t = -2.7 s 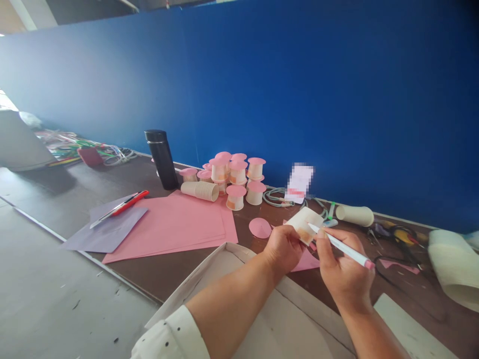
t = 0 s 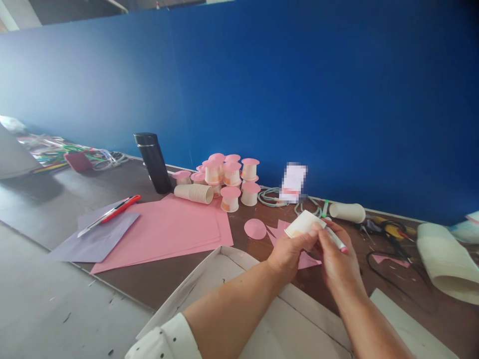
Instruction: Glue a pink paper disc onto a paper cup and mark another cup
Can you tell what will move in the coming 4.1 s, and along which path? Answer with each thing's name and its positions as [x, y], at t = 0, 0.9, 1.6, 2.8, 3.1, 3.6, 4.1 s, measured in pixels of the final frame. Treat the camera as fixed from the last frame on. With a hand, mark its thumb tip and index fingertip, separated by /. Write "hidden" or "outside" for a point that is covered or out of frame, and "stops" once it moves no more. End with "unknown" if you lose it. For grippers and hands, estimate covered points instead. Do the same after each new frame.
white paper cup: [305, 225] [293, 224] [294, 224] [303, 223] stops
white marker with pink end: [337, 239] [343, 248] [341, 249] [347, 248] stops
left hand: [318, 231]/[319, 224] [294, 219]/[293, 216] [299, 222]/[299, 217] [312, 235]/[315, 231] stops

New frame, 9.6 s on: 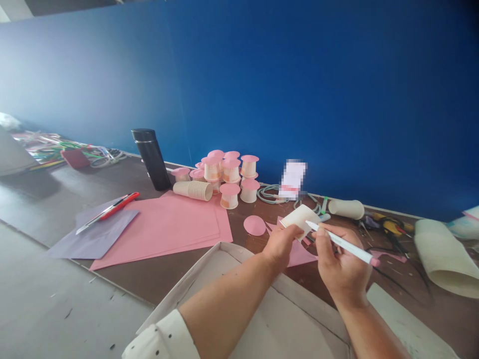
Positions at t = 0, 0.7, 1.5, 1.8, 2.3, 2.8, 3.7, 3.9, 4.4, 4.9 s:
white paper cup: [301, 220] [310, 225] [296, 222] stops
white marker with pink end: [342, 243] [346, 236] [355, 240] [339, 242] [337, 241] [335, 239] [335, 239] [334, 238] [334, 239] [339, 240]
left hand: [305, 229]/[309, 224] [301, 223]/[312, 217] [304, 221]/[301, 215] [302, 220]/[299, 212] [304, 222]/[303, 215] stops
right hand: [321, 231]/[322, 227] [331, 217]/[321, 213] [335, 225]/[342, 212] [319, 232]/[319, 217] [317, 231]/[318, 223] stops

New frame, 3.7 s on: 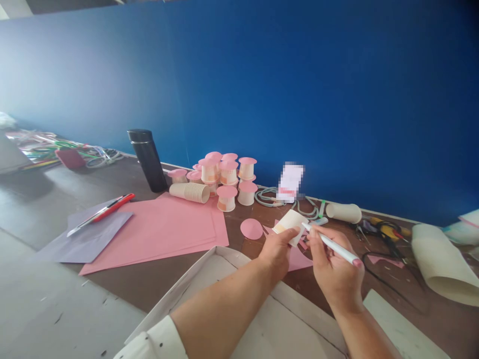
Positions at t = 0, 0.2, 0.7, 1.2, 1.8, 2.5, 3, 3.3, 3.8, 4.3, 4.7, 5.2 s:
left hand: [302, 227]/[302, 221] [302, 227]/[303, 221] [302, 228]/[302, 221] [302, 228]/[302, 221] [304, 229]/[303, 222] [303, 230]/[303, 223] [302, 233]/[302, 224] [301, 237]/[303, 224] [300, 240]/[306, 226] stops

